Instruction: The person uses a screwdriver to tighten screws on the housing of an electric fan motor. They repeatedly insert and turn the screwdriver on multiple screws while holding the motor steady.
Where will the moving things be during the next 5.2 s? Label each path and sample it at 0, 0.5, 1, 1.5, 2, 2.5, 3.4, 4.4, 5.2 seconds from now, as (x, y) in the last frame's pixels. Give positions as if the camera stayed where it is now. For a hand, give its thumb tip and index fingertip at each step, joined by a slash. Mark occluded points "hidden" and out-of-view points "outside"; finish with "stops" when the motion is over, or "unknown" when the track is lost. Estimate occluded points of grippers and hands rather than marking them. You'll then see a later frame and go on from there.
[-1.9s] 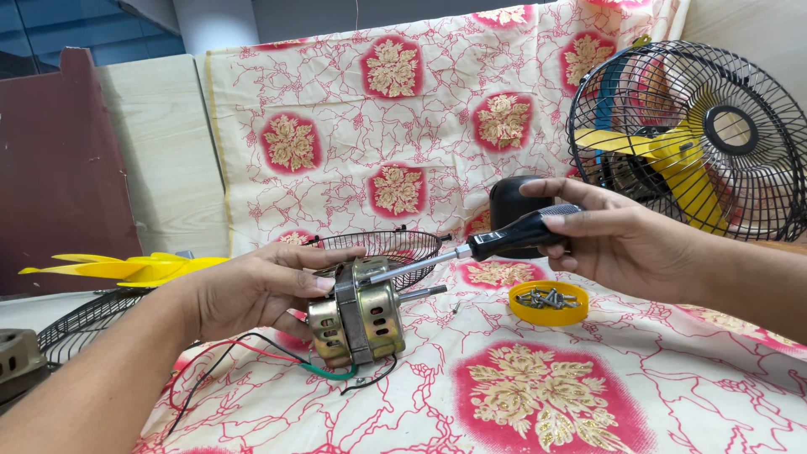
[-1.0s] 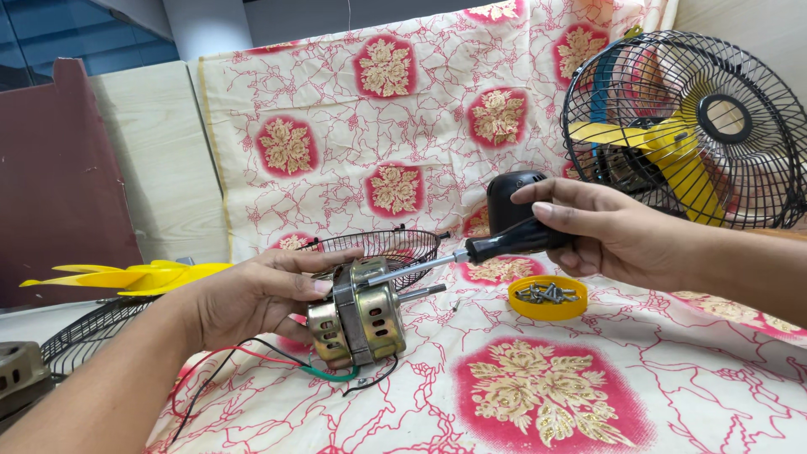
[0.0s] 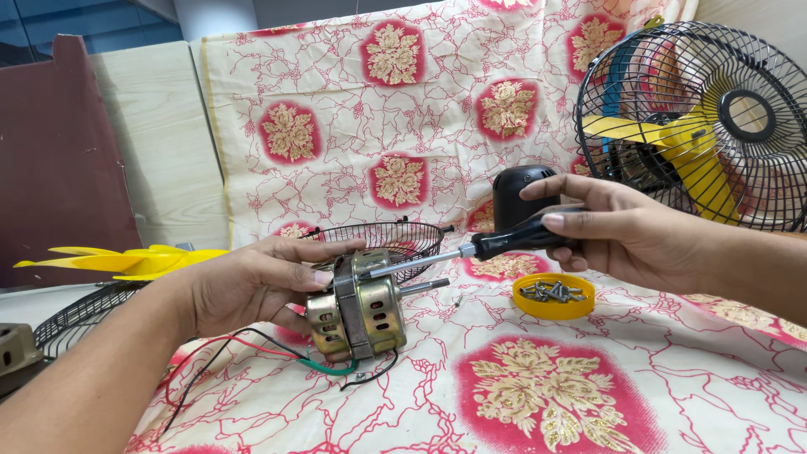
right hand: (548, 220)/(523, 199) (564, 197)/(524, 211) (557, 199)/(532, 199) (558, 212)/(528, 202) (554, 196)/(518, 202) (558, 202)/(526, 196) (570, 169)/(530, 211) (565, 183)/(532, 202) (558, 230)/(539, 202)

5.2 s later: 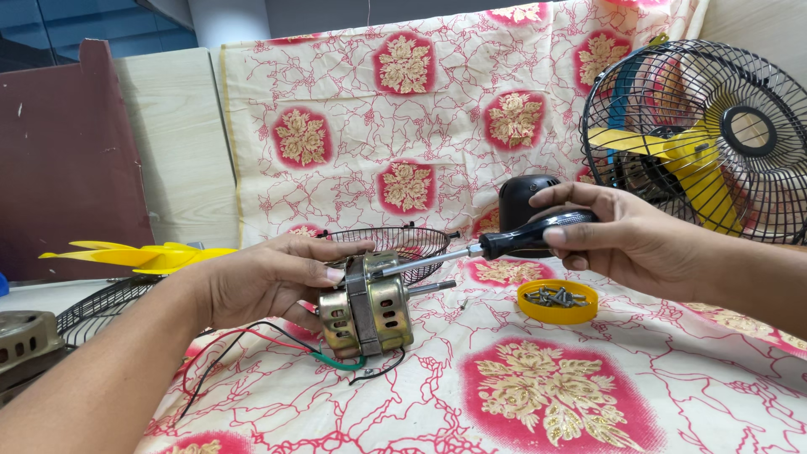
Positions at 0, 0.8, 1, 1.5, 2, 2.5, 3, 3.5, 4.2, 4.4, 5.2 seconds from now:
right hand: (562, 238)/(544, 210) (575, 206)/(555, 188) (577, 196)/(550, 208) (581, 195)/(546, 217) (579, 203)/(545, 221) (568, 204)/(536, 205) (564, 235)/(542, 209) (560, 230)/(539, 247) (558, 236)/(534, 218) (564, 235)/(539, 208) (555, 214)/(535, 209)

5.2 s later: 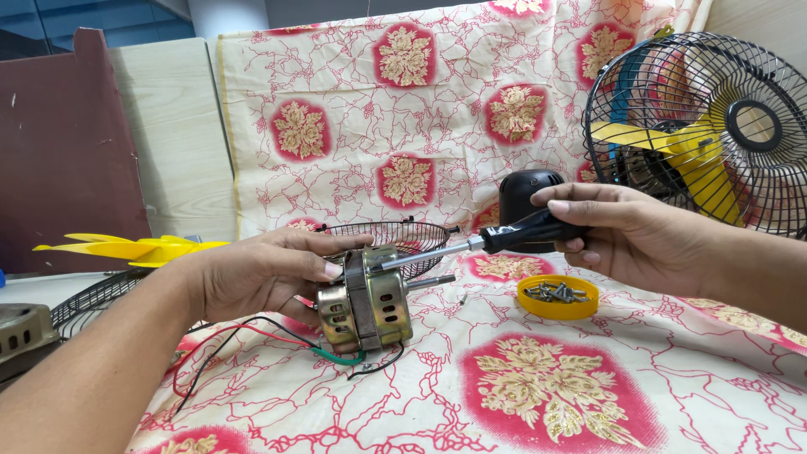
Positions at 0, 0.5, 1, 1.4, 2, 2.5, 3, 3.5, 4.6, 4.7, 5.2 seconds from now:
black-handled screwdriver: (496, 238) (494, 247) (495, 244) (496, 236) (493, 235) (493, 240) (495, 243) (495, 244) (515, 228) (517, 224) (532, 235)
small metal screw: hidden hidden (374, 269) (374, 269) (374, 269) (374, 269) (374, 269) (374, 269) (374, 269) (374, 269) (393, 266)
left hand: (330, 273)/(373, 246) (329, 273)/(371, 247) (328, 272)/(371, 246) (329, 273)/(370, 248) (327, 272)/(369, 247) (327, 275)/(359, 244) (330, 285)/(343, 273) (330, 283)/(332, 279) (323, 270)/(324, 264) (321, 261)/(327, 252) (388, 284)/(396, 270)
right hand: (557, 207)/(537, 203) (566, 205)/(535, 218) (575, 191)/(538, 213) (572, 226)/(543, 187) (567, 221)/(542, 198) (557, 220)/(544, 213) (558, 223)/(542, 219) (557, 222)/(542, 222) (582, 193)/(566, 198) (585, 190)/(564, 195) (593, 191)/(574, 198)

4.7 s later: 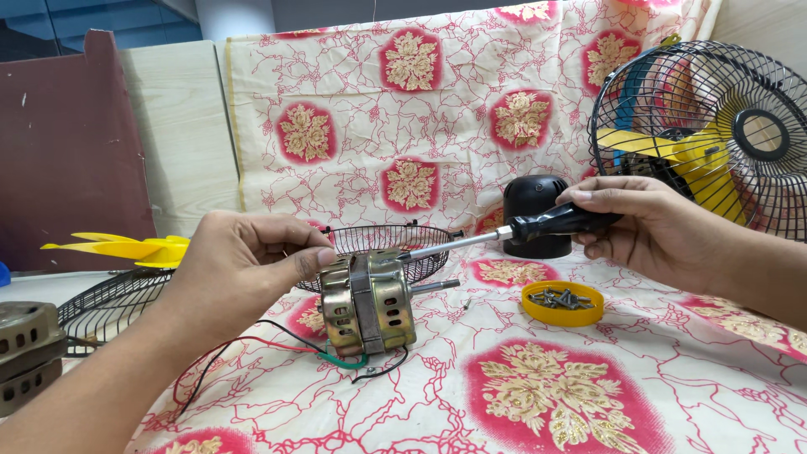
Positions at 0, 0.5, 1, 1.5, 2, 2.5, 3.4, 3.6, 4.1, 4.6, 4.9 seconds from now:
black-handled screwdriver: (521, 228) (535, 240) (503, 314) (487, 355) (494, 358) stops
small metal screw: (380, 271) (397, 268) (457, 234) (484, 235) (511, 235) (537, 235) (528, 243) stops
left hand: (326, 262)/(331, 253) (392, 287)/(399, 272) (433, 228)/(446, 222) (521, 256)/(525, 246) (536, 273)/(533, 266) (526, 251)/(519, 235) (517, 236)/(521, 240) (518, 235)/(520, 242) (522, 232)/(519, 276) stops
right hand: (588, 196)/(567, 200) (597, 197)/(578, 203) (558, 263)/(542, 263) (569, 354)/(541, 323) (554, 276)/(533, 253) (556, 240)/(536, 223) (549, 242)/(533, 243) (549, 244)/(533, 247) (555, 236)/(541, 240) (551, 235)/(537, 242) (553, 240)/(542, 235)

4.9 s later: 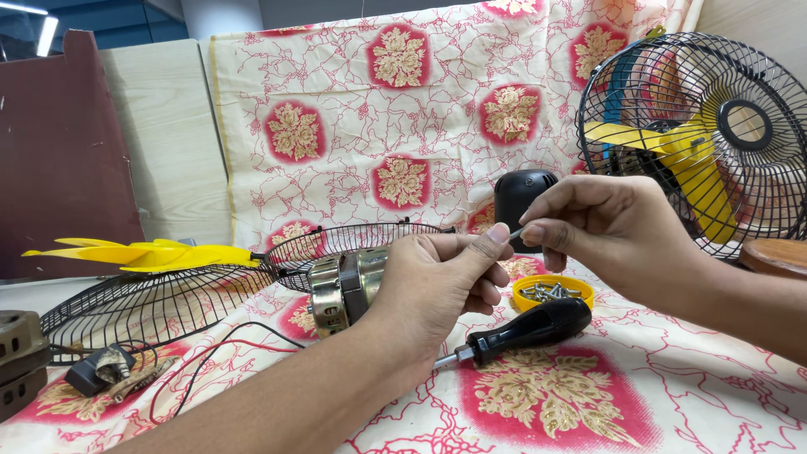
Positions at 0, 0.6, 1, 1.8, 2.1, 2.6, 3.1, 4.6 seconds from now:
small metal screw: (516, 235) (522, 235) (519, 244) (518, 247) (517, 252) (511, 243) (520, 236) (521, 239)
left hand: (504, 229)/(507, 266) (510, 230)/(516, 265) (500, 237)/(511, 273) (532, 258)/(513, 268) (533, 263)/(510, 270) (524, 252)/(512, 244) (513, 241)/(511, 233) (536, 262)/(502, 194)
right hand: (537, 231)/(527, 227) (542, 227)/(532, 235) (543, 235)/(535, 230) (533, 236)/(533, 257) (531, 239)/(528, 261) (535, 235)/(526, 249) (535, 229)/(529, 248) (527, 220)/(536, 249)

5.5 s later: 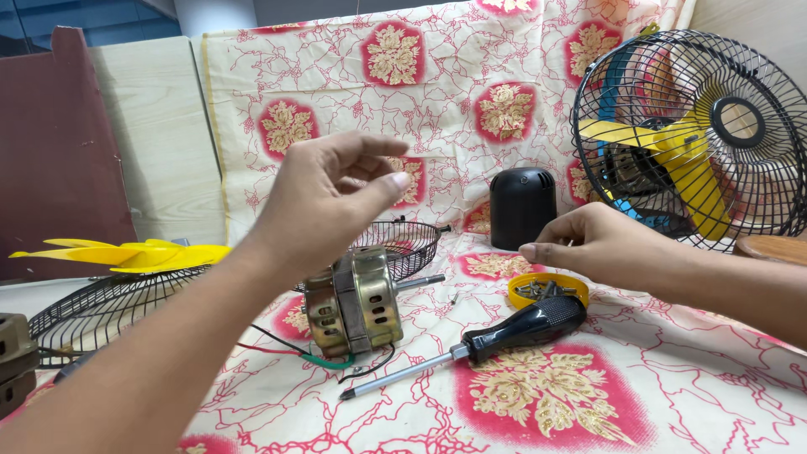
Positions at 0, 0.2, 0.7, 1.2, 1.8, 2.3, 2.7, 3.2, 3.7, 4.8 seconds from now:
black-handled screwdriver: (474, 347) (474, 347) (477, 345) (498, 313) (500, 254) (500, 257) (497, 258) (502, 262) (505, 254) (498, 244)
left hand: (401, 181)/(405, 158) (363, 227)/(359, 203) (367, 250)/(375, 288) (368, 259)/(352, 247) (388, 319)/(382, 229) (352, 290)/(388, 249) (348, 295)/(378, 241) (338, 280)/(378, 246) (349, 283)/(373, 253) (345, 282)/(372, 259)
right hand: (523, 255)/(541, 270) (530, 302)/(514, 298) (538, 358)/(528, 323) (566, 329)/(557, 293) (561, 277)/(564, 261) (558, 277)/(555, 258) (546, 275)/(545, 254) (557, 261)/(525, 267) (569, 232)/(537, 251) (545, 264)/(521, 230)

